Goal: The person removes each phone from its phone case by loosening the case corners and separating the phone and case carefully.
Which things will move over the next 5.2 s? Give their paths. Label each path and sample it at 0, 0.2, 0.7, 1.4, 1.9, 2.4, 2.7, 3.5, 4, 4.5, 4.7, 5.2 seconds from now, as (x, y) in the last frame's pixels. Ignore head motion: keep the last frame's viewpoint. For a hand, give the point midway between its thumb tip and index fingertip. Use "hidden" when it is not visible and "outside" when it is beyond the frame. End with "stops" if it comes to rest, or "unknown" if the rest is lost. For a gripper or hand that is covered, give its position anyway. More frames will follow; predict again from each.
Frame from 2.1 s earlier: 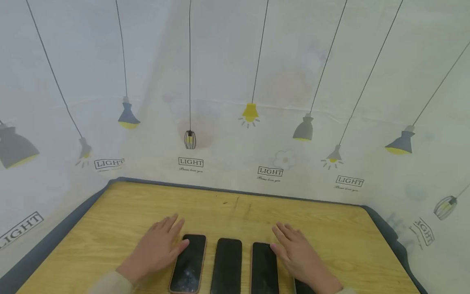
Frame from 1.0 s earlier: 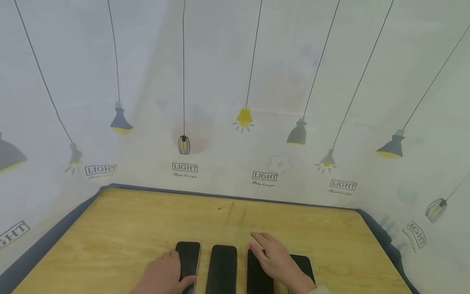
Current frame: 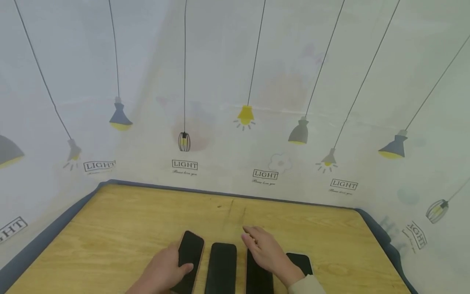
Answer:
black-screen smartphone: (187, 261) (188, 260) (204, 246) (224, 248) (225, 247) (224, 247) (223, 247) (220, 240) (208, 230) (210, 231) stops
pink phone case: (187, 262) (188, 261) (204, 246) (224, 249) (225, 248) (224, 248) (223, 248) (220, 241) (208, 231) (210, 232) stops
left hand: (190, 253) (190, 248) (201, 237) (222, 240) (222, 240) (220, 238) (219, 238) (215, 239) (203, 231) stops
right hand: (242, 226) (241, 225) (238, 221) (237, 219) (243, 222) (243, 221) (240, 220) (235, 214) (215, 244) (213, 248) (215, 249) (215, 252)

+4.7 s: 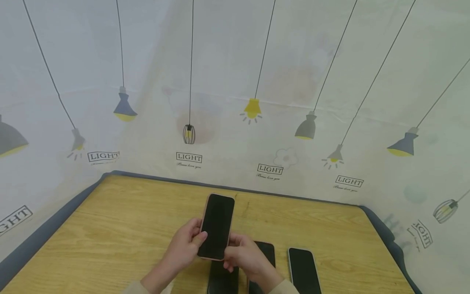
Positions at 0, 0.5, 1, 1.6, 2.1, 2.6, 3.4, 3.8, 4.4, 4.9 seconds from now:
pink phone case: (217, 227) (217, 227) (214, 226) (211, 225) (212, 226) (214, 227) (209, 226) (209, 227) (208, 230) (197, 232)
left hand: (210, 224) (209, 225) (207, 224) (204, 223) (206, 224) (207, 226) (204, 226) (205, 226) (204, 231) (200, 231)

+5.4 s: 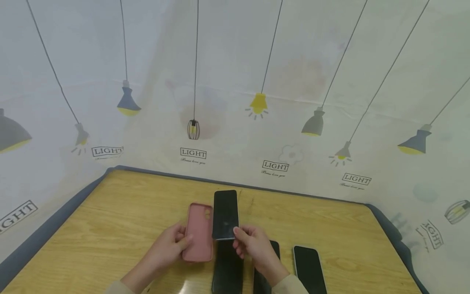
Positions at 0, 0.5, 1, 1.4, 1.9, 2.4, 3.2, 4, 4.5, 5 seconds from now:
black-screen smartphone: (225, 215) (227, 210) (226, 206) (224, 204) (222, 201) stops
pink phone case: (199, 233) (194, 236) (195, 238) (195, 238) (195, 240) (196, 239) (195, 243) (194, 253) stops
left hand: (195, 230) (191, 234) (191, 237) (191, 237) (191, 237) (191, 237) (191, 240) (191, 249) (185, 253) (204, 252)
right hand: (233, 227) (234, 221) (231, 215) (229, 215) (228, 214) (229, 213) (241, 216) (249, 224) stops

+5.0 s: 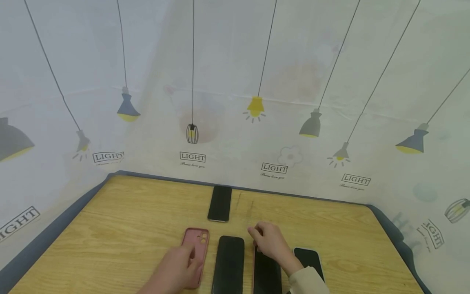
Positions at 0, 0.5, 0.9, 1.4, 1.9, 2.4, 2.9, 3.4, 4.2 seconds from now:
black-screen smartphone: (228, 265) (228, 265) (230, 265) (232, 263) (232, 258) (231, 248) stops
black phone case: (228, 265) (228, 265) (230, 266) (232, 264) (232, 259) (231, 249) stops
left hand: (204, 255) (228, 265) (229, 266) (229, 264) (229, 254) (229, 246) (228, 248) (226, 247) (224, 244)
right hand: (249, 229) (251, 229) (251, 228) (250, 229) (251, 228) (243, 224) (245, 223) (245, 222) (242, 222)

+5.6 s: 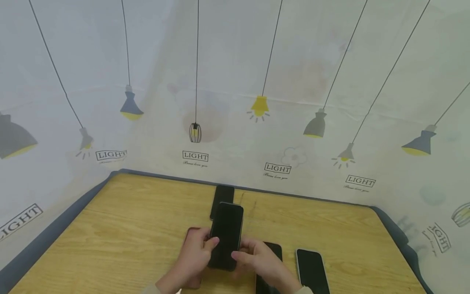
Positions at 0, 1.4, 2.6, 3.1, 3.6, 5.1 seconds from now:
black-screen smartphone: (226, 236) (228, 238) (225, 238) (227, 237) (227, 232) (245, 225)
black phone case: (226, 237) (228, 239) (225, 238) (227, 238) (226, 234) (220, 248)
right hand: (230, 245) (229, 257) (233, 271) (228, 266) (230, 258) (249, 245)

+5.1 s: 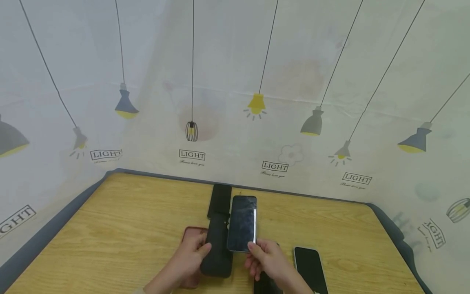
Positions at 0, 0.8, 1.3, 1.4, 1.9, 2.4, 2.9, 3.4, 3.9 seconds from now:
black-screen smartphone: (242, 224) (250, 215) (252, 211) (251, 210) (250, 209) (247, 205) stops
black phone case: (217, 247) (219, 255) (220, 256) (221, 256) (223, 256) (223, 256) (224, 256) (223, 258) (225, 261)
left hand: (217, 237) (215, 248) (214, 253) (214, 254) (214, 255) (214, 255) (215, 254) (216, 256) (221, 259)
right hand: (247, 244) (254, 234) (256, 226) (256, 225) (253, 221) (252, 217) (255, 219) (261, 216) (267, 223)

